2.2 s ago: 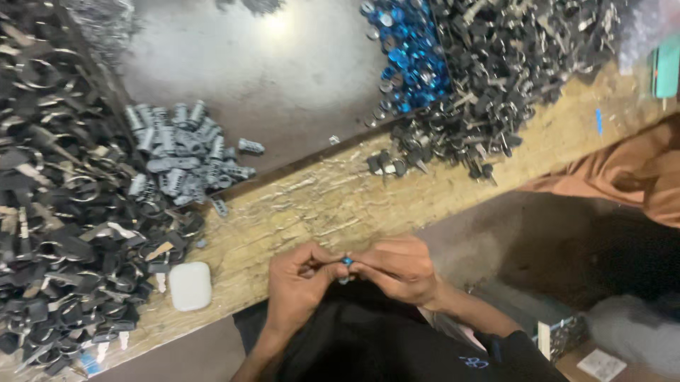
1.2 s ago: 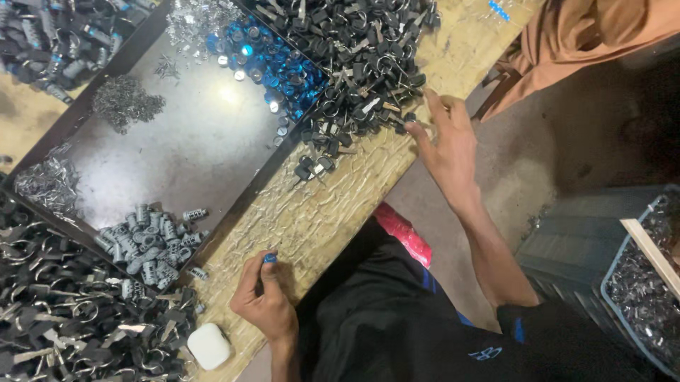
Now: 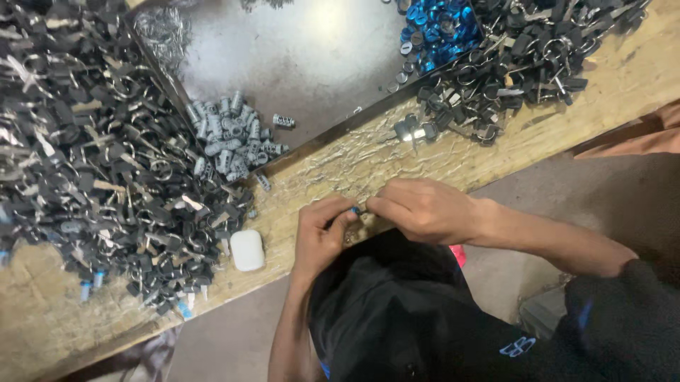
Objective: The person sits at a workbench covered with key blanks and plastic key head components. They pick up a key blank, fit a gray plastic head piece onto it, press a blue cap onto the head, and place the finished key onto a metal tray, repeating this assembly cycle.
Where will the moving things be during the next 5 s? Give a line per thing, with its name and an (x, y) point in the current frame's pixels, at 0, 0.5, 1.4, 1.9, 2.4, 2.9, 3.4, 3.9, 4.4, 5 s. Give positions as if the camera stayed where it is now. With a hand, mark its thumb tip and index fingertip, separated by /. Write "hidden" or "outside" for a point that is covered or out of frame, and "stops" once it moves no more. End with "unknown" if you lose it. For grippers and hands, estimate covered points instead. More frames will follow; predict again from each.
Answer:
gray lock cylinder with blue cap: (354, 212) (359, 192) (344, 178) stops
pair of black-headed keys on a ring: (367, 211) (377, 195) (360, 162) stops
left hand: (354, 215)/(356, 209) (366, 206)/(364, 191) (378, 213)/(381, 206) (354, 201)/(352, 198) (343, 201)/(348, 206) (346, 190)/(349, 194) (364, 204)/(368, 203) (372, 204)/(375, 206) (360, 201)/(358, 201) (385, 213)/(382, 215)
right hand: (395, 222)/(373, 206) (394, 204)/(366, 170) (373, 205)/(368, 191) (365, 79)/(326, 68) (348, 77)/(331, 65) (320, 66)/(317, 58) (380, 189)/(378, 195) (394, 192)/(388, 201) (379, 195)/(380, 192) (353, 5)/outside

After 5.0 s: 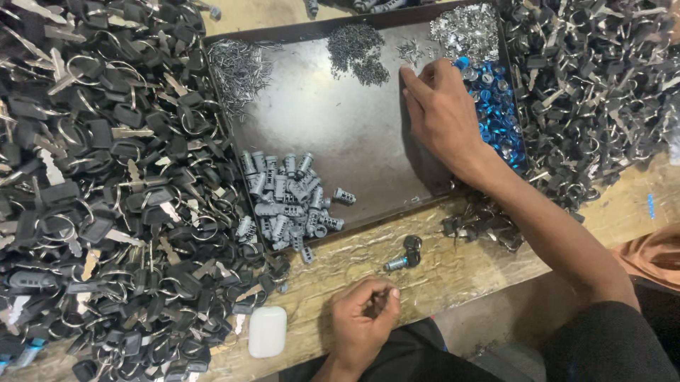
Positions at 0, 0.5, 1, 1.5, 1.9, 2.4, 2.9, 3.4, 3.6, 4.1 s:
gray slotted lock cylinder: (344, 196) (344, 196) (344, 196) (344, 196) (344, 196) (359, 185) (408, 291) (401, 304) (405, 312) (393, 316)
left hand: (396, 292)/(392, 294) (389, 278)/(387, 281) (377, 289)/(385, 286) (373, 299)/(381, 294) (375, 288)/(380, 286) (356, 272)/(362, 278) (384, 287)/(391, 294) (381, 295)/(375, 300) (382, 298)/(379, 307) (376, 306)/(372, 301)
right hand: (406, 95)/(403, 74) (418, 123)/(424, 118) (390, 294)/(400, 292) (388, 307)/(400, 305) (388, 295)/(388, 283) (367, 189)/(365, 173) (408, 293)/(409, 274) (405, 304)/(401, 289) (400, 312)/(399, 295) (384, 315)/(392, 296)

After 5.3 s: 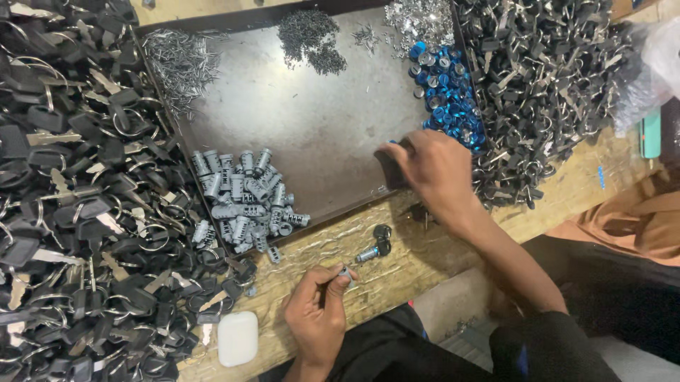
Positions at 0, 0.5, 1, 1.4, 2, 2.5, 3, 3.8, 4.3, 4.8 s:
pair of black-headed keys on a ring: (382, 240) (382, 240) (382, 240) (382, 240) (382, 240) (382, 240) (379, 240) (380, 276) hidden hidden
gray slotted lock cylinder: (345, 274) (349, 261) (341, 262) (347, 263) (371, 283) (383, 327) (333, 283) (332, 280) hidden hidden
blue lock cap: hidden hidden hidden (359, 140) (374, 273) (353, 275) (334, 277) (335, 273) hidden hidden
left hand: (343, 274)/(342, 270) (341, 258)/(339, 253) (337, 259)/(334, 253) (346, 265)/(344, 259) (365, 280)/(362, 277) (383, 312)/(386, 301) (334, 278)/(334, 271) (337, 275)/(340, 264) (352, 280)/(353, 274) (358, 274)/(358, 269)
right hand: (393, 144)/(408, 146) (401, 171)/(396, 158) (366, 150)/(371, 145) (390, 144)/(385, 131) (381, 274)/(381, 264) (383, 327)/(390, 303) (390, 246)/(390, 212) (366, 267)/(372, 260) (357, 278)/(370, 272) (426, 4)/(426, 16)

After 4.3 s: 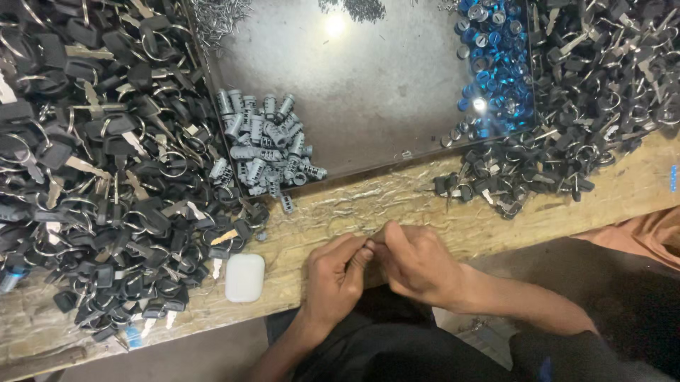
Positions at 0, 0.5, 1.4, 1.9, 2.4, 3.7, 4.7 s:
left hand: (370, 249)/(371, 244) (376, 243)/(377, 238) (383, 260)/(391, 246) (357, 232)/(356, 232) (370, 240)/(366, 240) (383, 246)/(379, 246) (367, 256)/(366, 253)
right hand: (375, 248)/(389, 244) outside (390, 250)/(399, 244) (411, 127)/(401, 111) (385, 59)/(382, 45) (401, 235)/(394, 238) (380, 256)/(387, 248)

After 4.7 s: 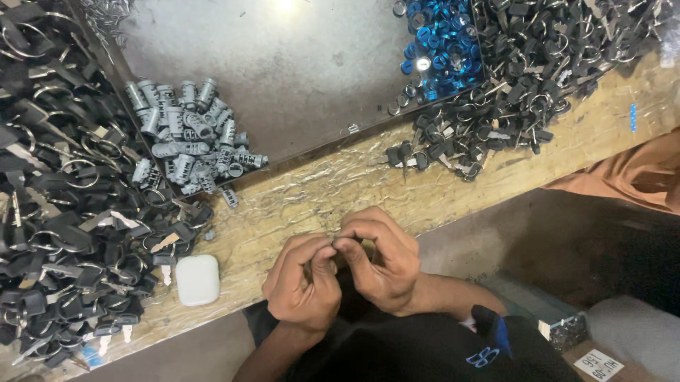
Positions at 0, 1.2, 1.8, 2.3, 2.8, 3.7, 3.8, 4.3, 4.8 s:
gray slotted lock cylinder: hidden hidden hidden hidden hidden hidden hidden (339, 105) (352, 231)
left hand: (327, 239)/(327, 235) (336, 229)/(336, 231) (331, 249)/(340, 251) (323, 255)/(333, 253) (304, 241)/(311, 238) (320, 228)/(327, 232) (317, 226)/(324, 228) (326, 225)/(335, 228) (322, 226)/(337, 233)
right hand: (339, 237)/(346, 228) (353, 32)/(361, 26) (337, 262)/(350, 254) (341, 257)/(354, 253) (326, 246)/(318, 229) (344, 230)/(332, 199) (342, 175)/(334, 152) (348, 124)/(332, 87) (363, 235)/(360, 218)

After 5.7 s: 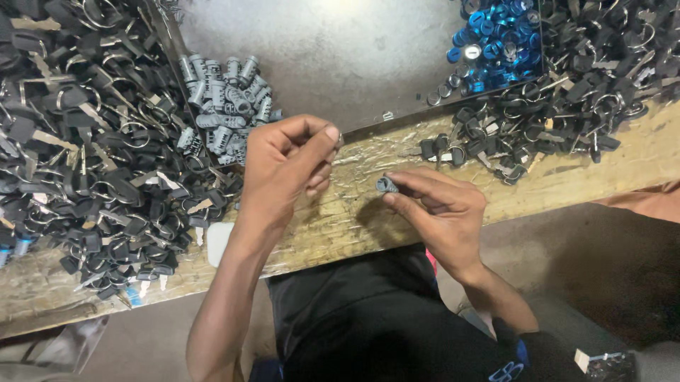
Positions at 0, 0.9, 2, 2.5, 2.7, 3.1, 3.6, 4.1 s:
gray slotted lock cylinder: (386, 186) (375, 196) (356, 213) (370, 214) (364, 210) (362, 218) (332, 237) (344, 235)
blue lock cap: hidden hidden hidden (417, 60) (416, 60) (405, 185) (385, 185) (386, 191)
left hand: (334, 132)/(339, 147) (365, 189)/(363, 199) (355, 212)/(353, 205) (366, 213)/(368, 205) (361, 210)/(361, 204) (358, 218)/(358, 214) (330, 237)/(327, 232) (340, 232)/(338, 226)
right hand: (390, 200)/(391, 176) (379, 207)/(386, 190) (480, 105)/(467, 90) (448, 97)/(419, 66) (433, 79)/(441, 49) (413, 193)/(416, 186) (426, 198)/(430, 191) (387, 205)/(397, 189)

